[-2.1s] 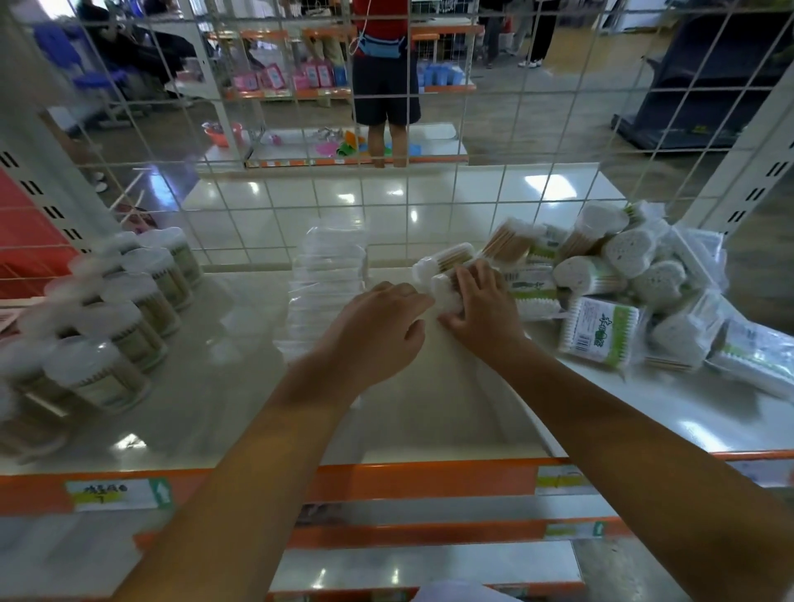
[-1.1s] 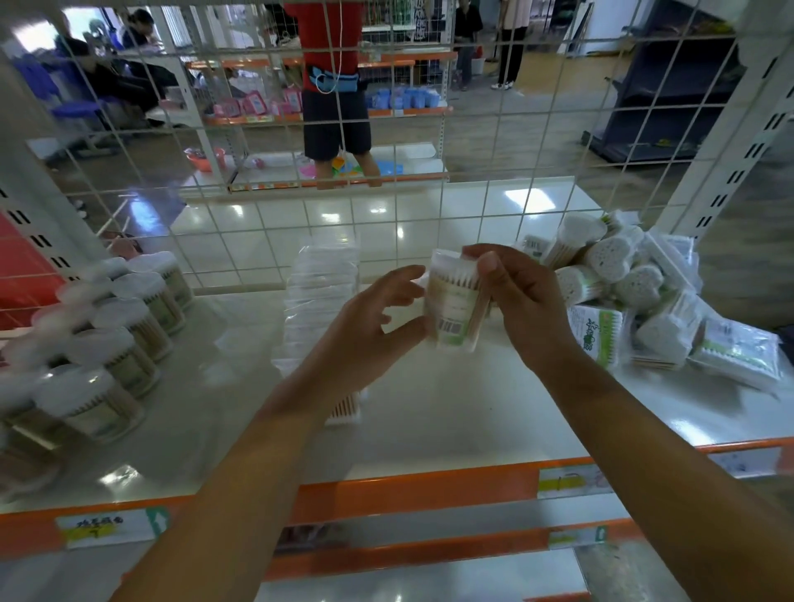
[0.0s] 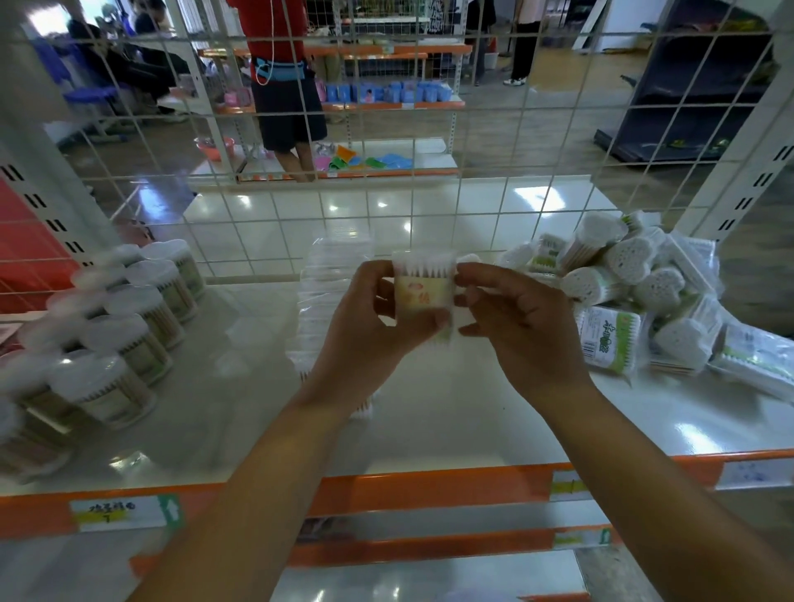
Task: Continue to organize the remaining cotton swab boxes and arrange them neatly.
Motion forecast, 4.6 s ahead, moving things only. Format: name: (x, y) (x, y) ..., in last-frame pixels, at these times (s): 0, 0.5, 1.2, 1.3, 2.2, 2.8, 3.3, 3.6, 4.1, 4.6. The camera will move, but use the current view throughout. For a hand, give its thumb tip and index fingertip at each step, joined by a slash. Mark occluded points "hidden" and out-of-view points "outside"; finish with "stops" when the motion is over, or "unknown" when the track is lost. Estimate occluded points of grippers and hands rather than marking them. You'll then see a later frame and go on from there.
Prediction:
heart-shaped cotton swab tub: (423, 293) (423, 291) (104, 422) (102, 427) (55, 440) (74, 438) stops
green-labelled cotton swab packet: (609, 340) (609, 340) (609, 340) (609, 340) (609, 340) (609, 340) (609, 340) (609, 340) (609, 340) (593, 338)
left hand: (448, 311)/(419, 272) (407, 338)/(405, 297) outside/(28, 386) outside/(8, 401) outside (26, 437)/(58, 406) (263, 404)/(275, 375) (402, 394)/(399, 370) (543, 373)/(532, 361) (554, 372)/(561, 362)
right hand: (462, 289)/(454, 269) (395, 316)/(432, 233) (82, 457)/(98, 390) (97, 454)/(92, 401) (39, 452)/(62, 409) (89, 459)/(107, 370) (272, 406)/(286, 340) (400, 396)/(407, 335) (601, 339)/(601, 307) (607, 340)/(604, 302)

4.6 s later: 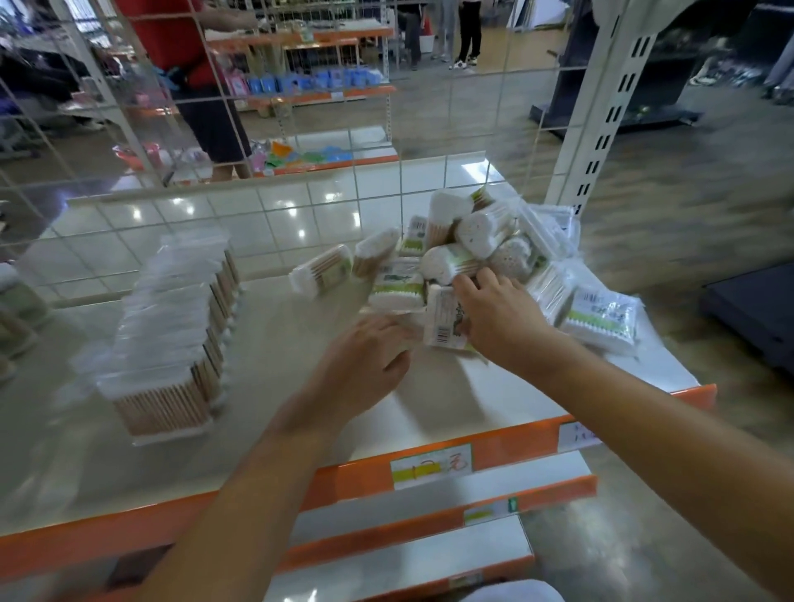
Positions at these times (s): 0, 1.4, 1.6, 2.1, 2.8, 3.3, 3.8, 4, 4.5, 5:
green-labelled cotton swab packet: (452, 318) (344, 315) (344, 324) (207, 381) (173, 406) (161, 416) (146, 424) stops
green-labelled cotton swab packet: (398, 288) (398, 288) (398, 288) (398, 288) (398, 288) (398, 288) (398, 288) (398, 288) (393, 280) (388, 275)
left hand: (402, 358)/(413, 346) (344, 336)/(328, 317) (338, 371)/(329, 348) (105, 389)/(127, 359) (117, 417)/(106, 362) (98, 411)/(80, 362) (228, 343)/(229, 305) (333, 342)/(335, 314) (369, 286)/(361, 284) (380, 300)/(370, 299)
right hand: (462, 318)/(457, 281) (359, 332)/(360, 306) (290, 349)/(326, 314) (178, 401)/(176, 366) (118, 415)/(180, 343) (115, 406)/(168, 348) (302, 325)/(305, 308) (404, 301)/(407, 291) (403, 281)/(415, 300) (397, 291)/(399, 288)

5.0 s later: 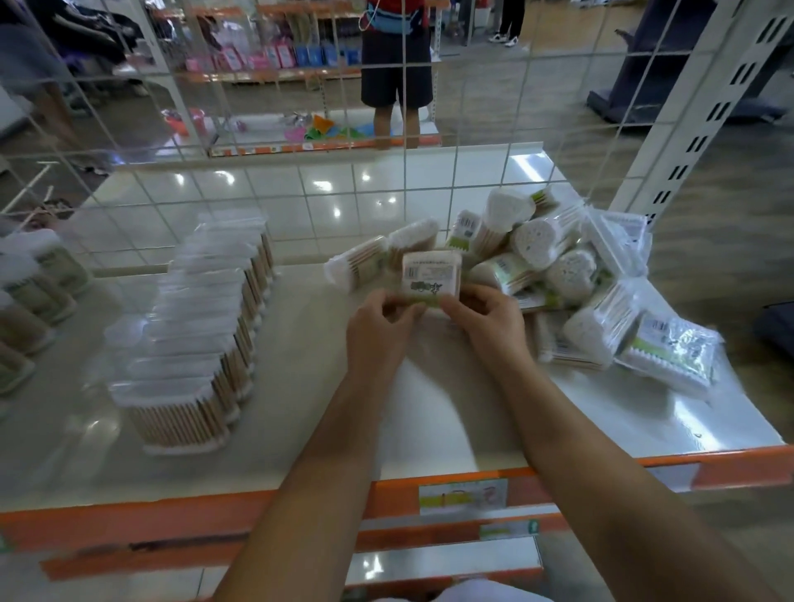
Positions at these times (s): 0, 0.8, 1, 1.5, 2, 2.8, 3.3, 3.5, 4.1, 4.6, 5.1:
green-labelled cotton swab packet: (431, 277) (396, 332) (400, 331) (410, 300) (387, 311) (164, 430) (197, 419) (199, 421) (181, 436) (172, 437) (172, 437)
left hand: (420, 303)/(408, 300) (393, 305)/(381, 275) (397, 307)/(382, 276) (398, 323)/(395, 304) (379, 356)/(366, 329) (103, 452)/(69, 410) (148, 444)/(145, 391) (147, 445)/(148, 395) (112, 412)/(81, 349) (277, 382)/(265, 301) (533, 362)/(524, 303)
right hand: (440, 296)/(441, 292) (412, 321)/(411, 306) (423, 322)/(413, 315) (433, 304)/(443, 289) (376, 321)/(388, 302) (164, 446)/(148, 406) (171, 436)/(198, 383) (186, 441)/(193, 395) (179, 436)/(227, 343) (313, 407)/(323, 345) (539, 381)/(537, 337)

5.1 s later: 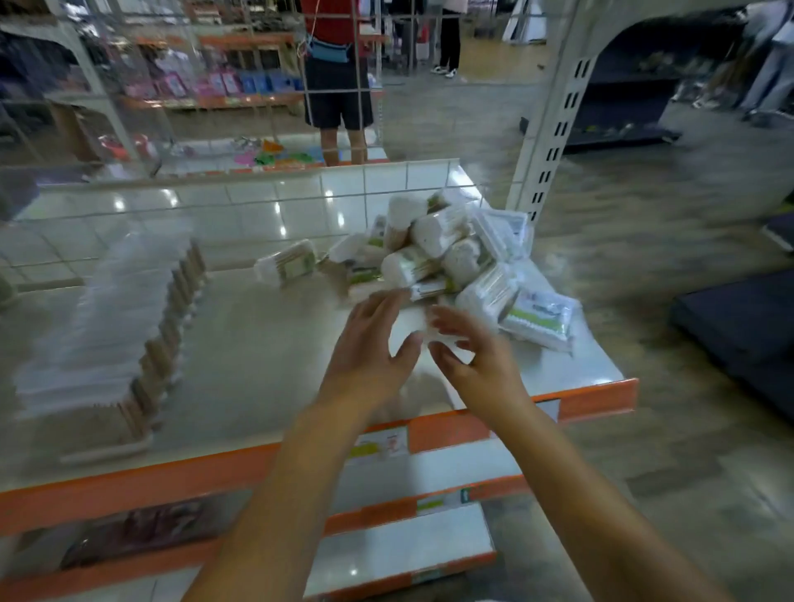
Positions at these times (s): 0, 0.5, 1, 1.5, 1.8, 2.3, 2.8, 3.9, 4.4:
green-labelled cotton swab packet: (493, 236) (493, 236) (490, 231) (504, 220) (504, 226) (467, 231) (416, 274) (226, 245) (215, 246)
left hand: (419, 325)/(411, 279) (483, 282)/(471, 244) (485, 276)/(471, 243) (487, 268)/(479, 232) (520, 268)/(498, 225) (467, 250)/(467, 229) (390, 266)/(397, 258) (172, 234)/(174, 215) (160, 237)/(169, 237)
right hand: (430, 343)/(427, 308) (515, 247)/(511, 225) (471, 243)/(501, 221) (490, 231)/(520, 203) (497, 228)/(519, 205) (504, 243)/(508, 224) (446, 281)/(450, 267) (219, 225)/(237, 199) (224, 226)/(233, 223)

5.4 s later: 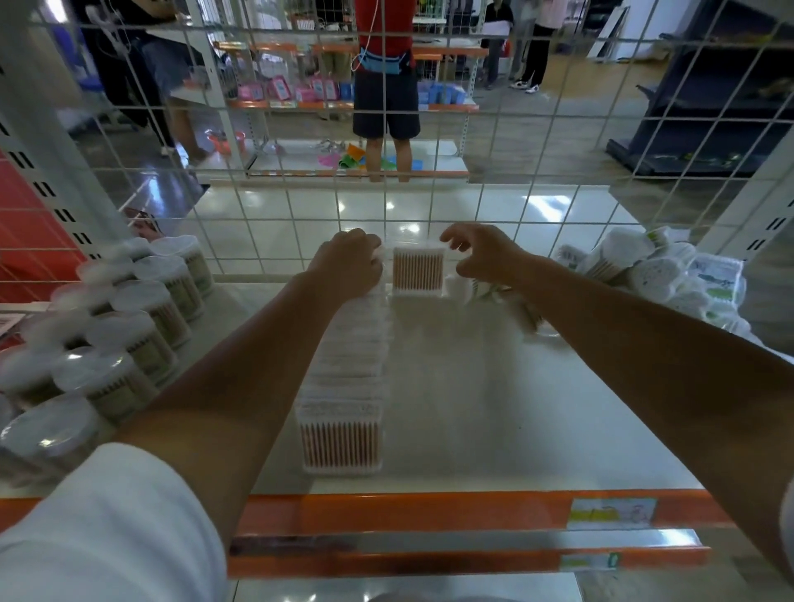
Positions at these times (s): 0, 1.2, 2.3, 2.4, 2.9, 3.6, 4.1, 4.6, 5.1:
heart-shaped cotton swab tub: (464, 288) (470, 284) (374, 290) (357, 284) (239, 251) (229, 270) stops
left hand: (373, 254)/(368, 259) (403, 264)/(407, 248) (363, 318)/(358, 250) (349, 314)/(340, 240) (190, 258)/(181, 213) (161, 266)/(162, 239) (160, 273)/(163, 250) (224, 274)/(231, 249) (327, 278)/(333, 252)
right hand: (457, 268)/(443, 234) (465, 297)/(472, 261) (374, 284)/(386, 226) (347, 288)/(361, 225) (216, 258)/(245, 201) (215, 278)/(231, 239) (217, 265)/(232, 224) (235, 278)/(245, 256) (397, 248)/(396, 244)

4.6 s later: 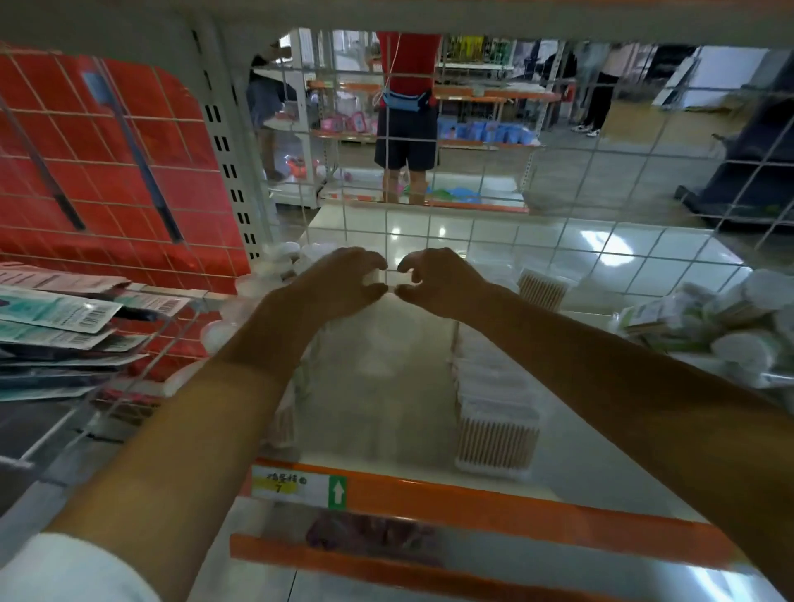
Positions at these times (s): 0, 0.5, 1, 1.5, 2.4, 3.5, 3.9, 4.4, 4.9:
left hand: (386, 278)/(388, 257) (478, 291)/(479, 268) (477, 293)/(477, 277) (477, 294)/(477, 277) (535, 292)/(536, 269) (773, 379)/(782, 341) outside outside outside
right hand: (393, 283)/(397, 265) (540, 269)/(538, 266) (553, 300)/(574, 288) (565, 296)/(568, 280) (559, 316)/(561, 282) outside/(786, 328) outside outside outside

